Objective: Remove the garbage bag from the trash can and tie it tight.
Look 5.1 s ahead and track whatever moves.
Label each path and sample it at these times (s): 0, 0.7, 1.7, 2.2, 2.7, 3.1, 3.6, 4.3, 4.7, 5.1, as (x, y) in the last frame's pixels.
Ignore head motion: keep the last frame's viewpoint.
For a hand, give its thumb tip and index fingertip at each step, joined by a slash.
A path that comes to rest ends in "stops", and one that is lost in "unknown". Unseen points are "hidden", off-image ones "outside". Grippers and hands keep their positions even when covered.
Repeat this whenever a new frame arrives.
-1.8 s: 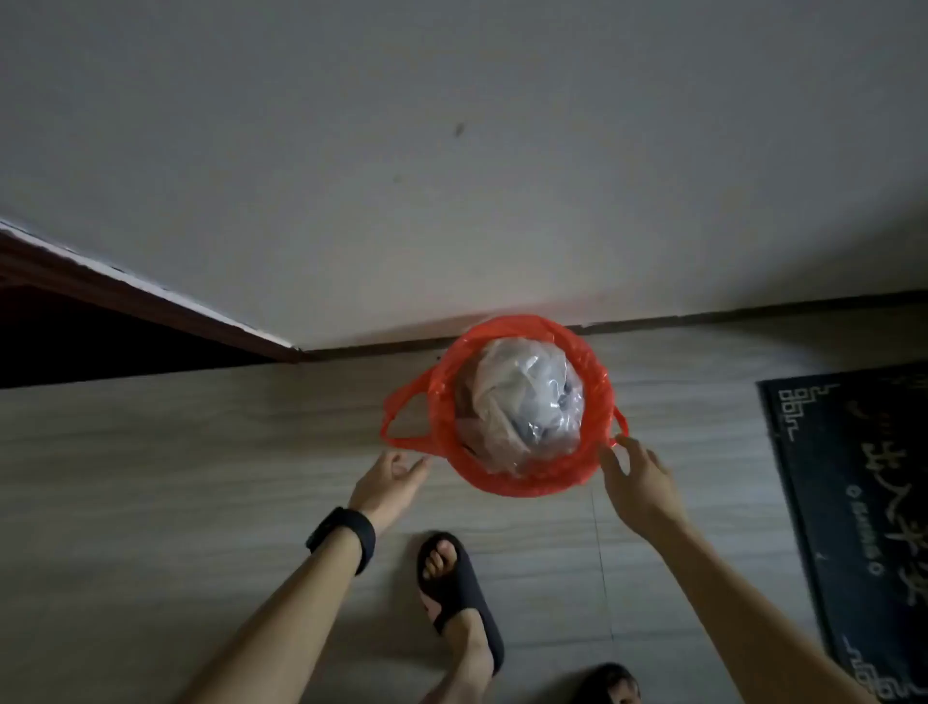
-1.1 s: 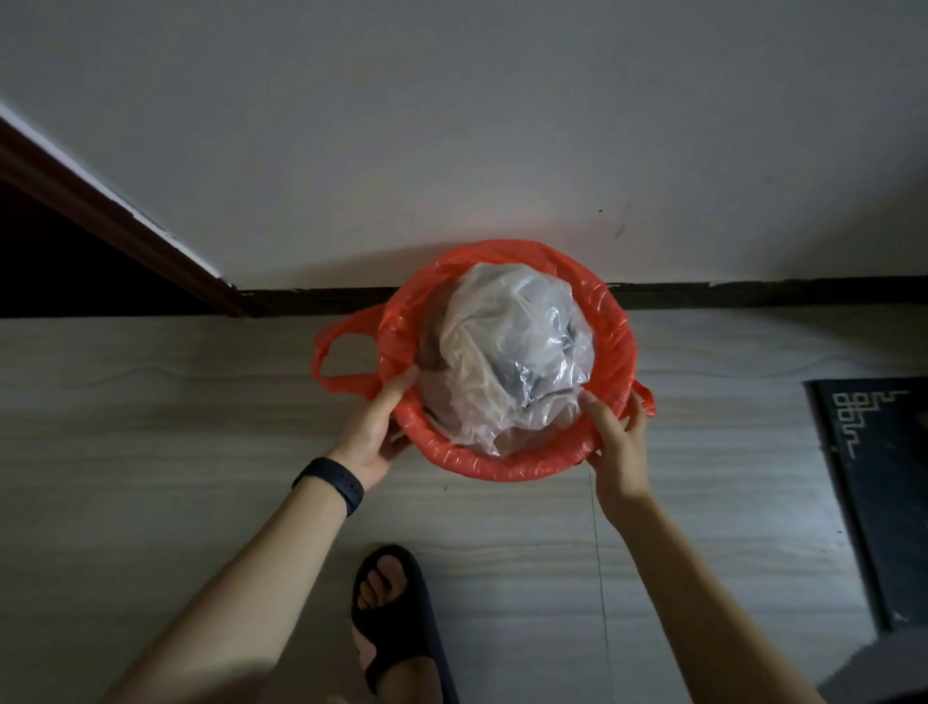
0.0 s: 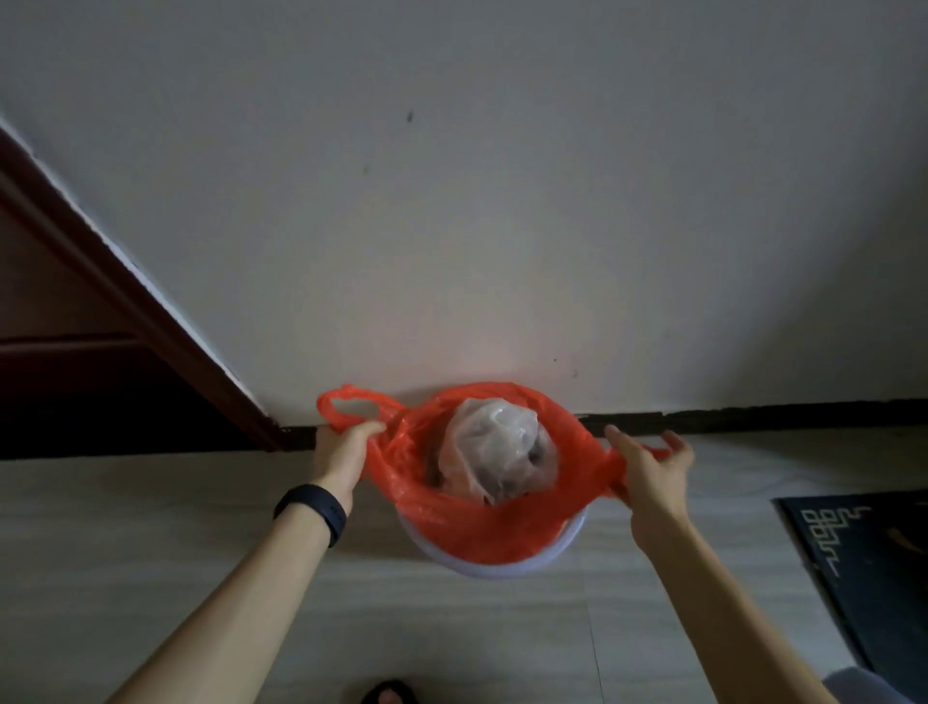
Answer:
red plastic garbage bag: (490, 470) (492, 466) (504, 469) (484, 479) (485, 486) (501, 486) (478, 458) (292, 500) outside outside
left hand: (389, 421)/(374, 422) (397, 362)/(401, 371) (472, 353)/(465, 370) (554, 406)/(532, 432) (430, 462)/(414, 438) (449, 432)/(444, 462) (461, 315)/(475, 328) (182, 370)/(214, 384) (128, 620)/(130, 675) (195, 600)/(162, 651)
right hand: (603, 428)/(659, 430) (618, 365)/(615, 368) (569, 400)/(568, 394) (605, 362)/(605, 369) (574, 502)/(577, 497) (592, 488)/(593, 508) (590, 482)/(592, 497) (510, 442)/(512, 405) (297, 608)/(304, 527) outside/(231, 566)

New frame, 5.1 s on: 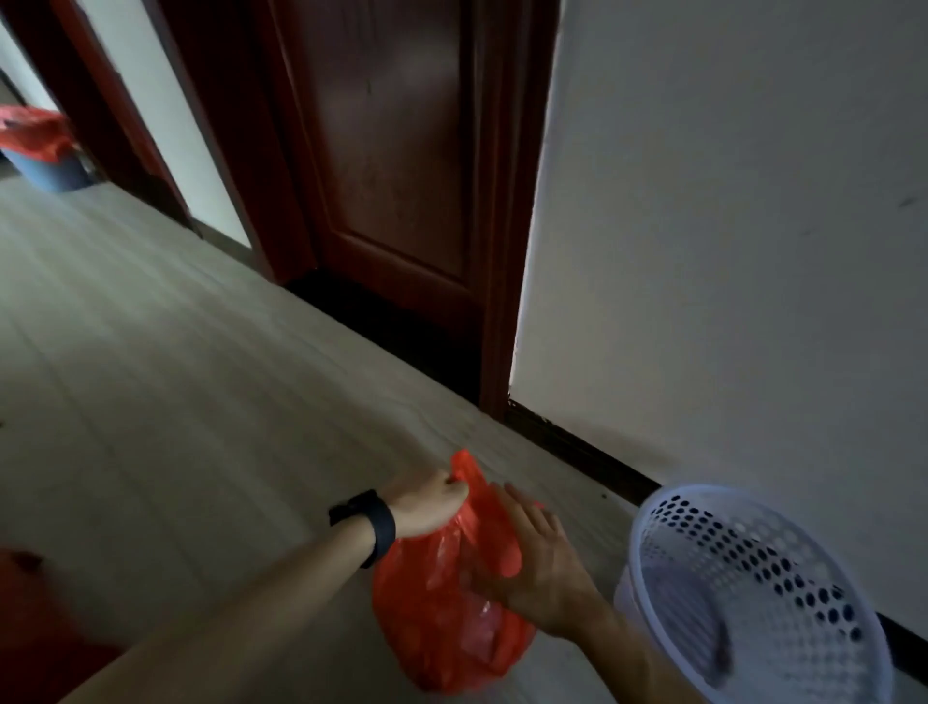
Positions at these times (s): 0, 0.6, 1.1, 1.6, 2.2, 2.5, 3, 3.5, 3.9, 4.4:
red plastic garbage bag: (450, 588) (414, 533) (414, 535) (415, 528) (439, 580) (452, 577) (478, 564) (485, 571) (480, 582) (477, 588)
left hand: (463, 482)/(440, 501) (351, 478)/(296, 454) (380, 525)/(313, 536) (367, 418)/(384, 453) (387, 462)/(396, 487) (420, 481)/(439, 475) (477, 454)/(481, 487) (479, 447)/(496, 474) (489, 463)/(487, 487) (506, 487)/(502, 499)
right hand: (460, 571)/(493, 477) (501, 485)/(500, 498) (504, 484)/(503, 495) (442, 511)/(507, 501) (522, 484)/(503, 510) (525, 476)/(509, 508) (524, 521)/(509, 530) (531, 504)/(527, 515) (550, 507)/(541, 508) (520, 491)/(507, 495)

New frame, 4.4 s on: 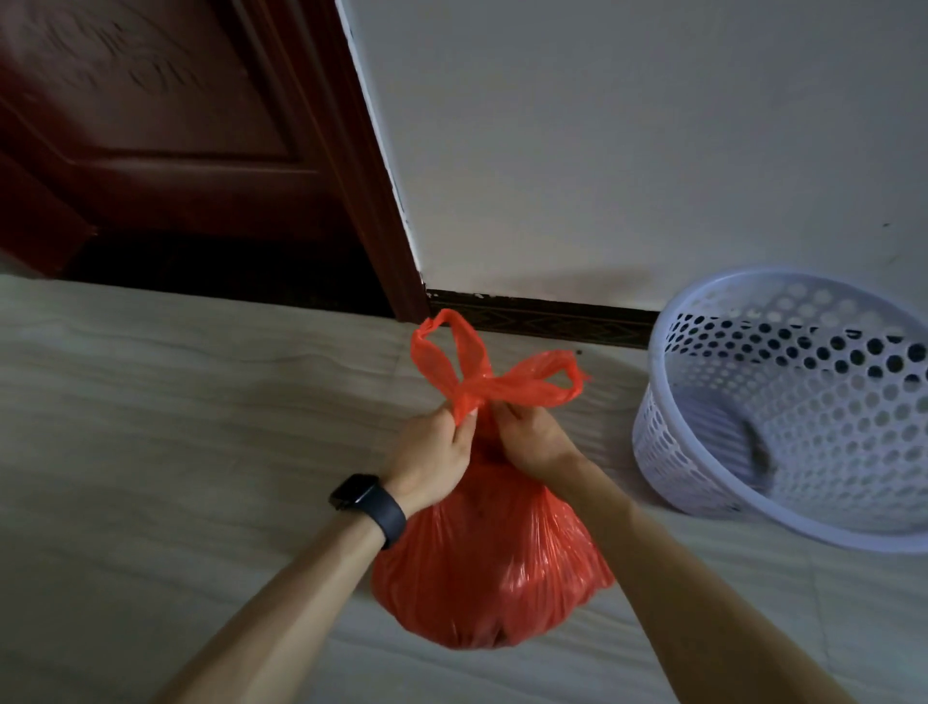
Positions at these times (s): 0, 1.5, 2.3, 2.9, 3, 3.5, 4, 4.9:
red plastic garbage bag: (489, 544) (490, 546) (503, 550) (480, 558) (482, 555) (474, 562) (489, 576) (499, 576)
left hand: (471, 404)/(472, 420) (510, 395)/(513, 468) (436, 386)/(444, 359) (355, 455)/(378, 428) (353, 418)/(379, 409) (423, 497)/(411, 481) (455, 458)/(462, 496) (456, 475)/(460, 489)
right hand: (490, 397)/(475, 409) (513, 437)/(523, 431) (554, 394)/(546, 420) (594, 479)/(594, 503) (599, 454)/(586, 493) (543, 541)/(575, 491) (519, 477)/(508, 484) (499, 467)/(490, 490)

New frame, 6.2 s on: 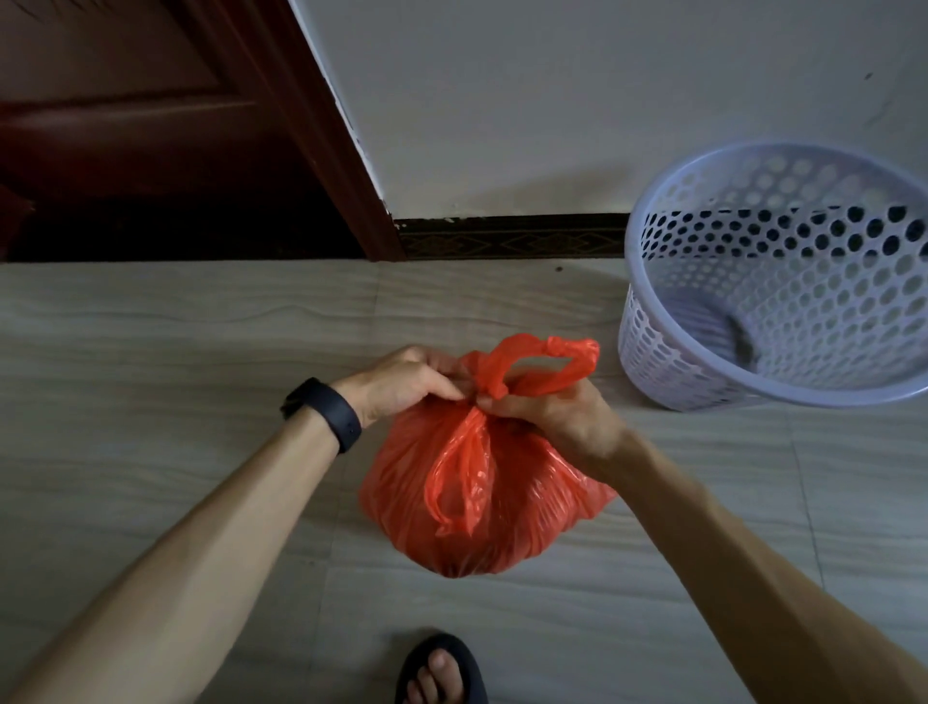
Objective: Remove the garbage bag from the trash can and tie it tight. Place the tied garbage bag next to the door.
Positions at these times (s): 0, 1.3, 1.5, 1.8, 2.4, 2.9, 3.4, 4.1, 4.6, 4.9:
red plastic garbage bag: (478, 479) (481, 488) (500, 489) (501, 473) (411, 418) hidden hidden hidden hidden hidden
left hand: (472, 401)/(484, 391) (419, 418)/(427, 412) (469, 430)/(467, 391) (499, 472)/(488, 407) (416, 364)/(405, 365) unknown
right hand: (485, 406)/(482, 399) (521, 395)/(519, 408) (519, 392)/(509, 402) (546, 332)/(528, 365) (398, 294)/(400, 337) unknown

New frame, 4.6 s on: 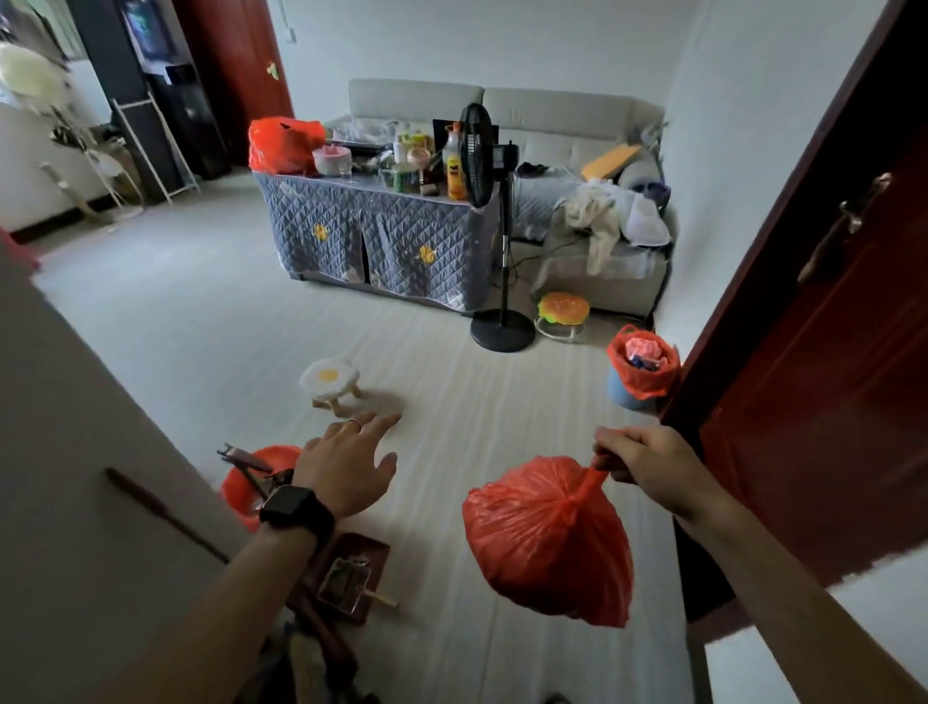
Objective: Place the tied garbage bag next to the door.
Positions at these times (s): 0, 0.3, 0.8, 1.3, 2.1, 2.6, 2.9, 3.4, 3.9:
red plastic garbage bag: (550, 540) (529, 372) (455, 240) (379, 175) (278, 148) (216, 129) (196, 116) (176, 104) (192, 94)
left hand: (396, 450)/(397, 406) (396, 327)/(393, 306) (343, 231)/(335, 221) (300, 179)/(293, 173) (217, 150)/(208, 149) (168, 131)/(164, 131) (154, 117)/(151, 118) (137, 104)/(138, 104) (164, 89)/(166, 89)
right hand: (595, 430)/(591, 452) (535, 290)/(535, 308) (450, 185)/(453, 199) (372, 139)/(376, 150) (258, 120)/(263, 125) (202, 108)/(205, 114) (184, 100)/(186, 105) (181, 92)/(180, 92) (196, 84)/(195, 84)

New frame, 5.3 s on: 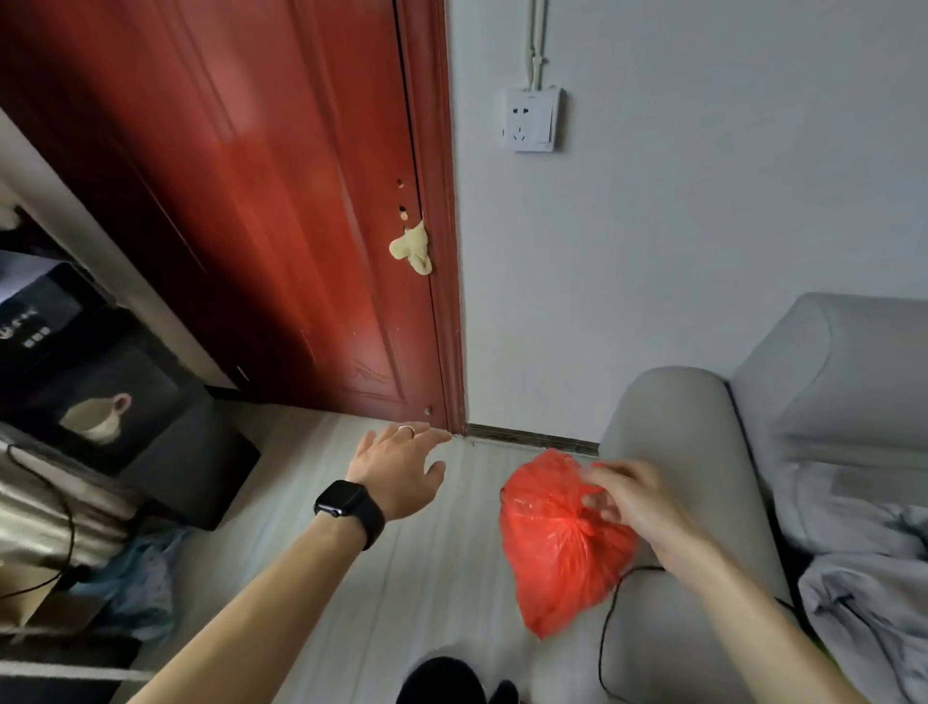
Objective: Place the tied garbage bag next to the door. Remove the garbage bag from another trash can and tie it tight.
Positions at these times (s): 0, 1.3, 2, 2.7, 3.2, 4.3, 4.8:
red plastic garbage bag: (563, 540) (563, 456) (560, 452) (560, 448) (554, 457) (554, 457) hidden
left hand: (442, 459)/(449, 429) (537, 356)/(536, 320) (531, 360)/(535, 323) (526, 366)/(536, 326) (530, 361)/(543, 322) (376, 245)/(365, 232) (141, 629)/(85, 622)
right hand: (577, 471)/(578, 476) (576, 433)/(576, 440) (584, 421)/(586, 435) (577, 419)/(577, 425) (574, 423)/(573, 429) (450, 190)/(436, 189) (226, 433)/(196, 441)

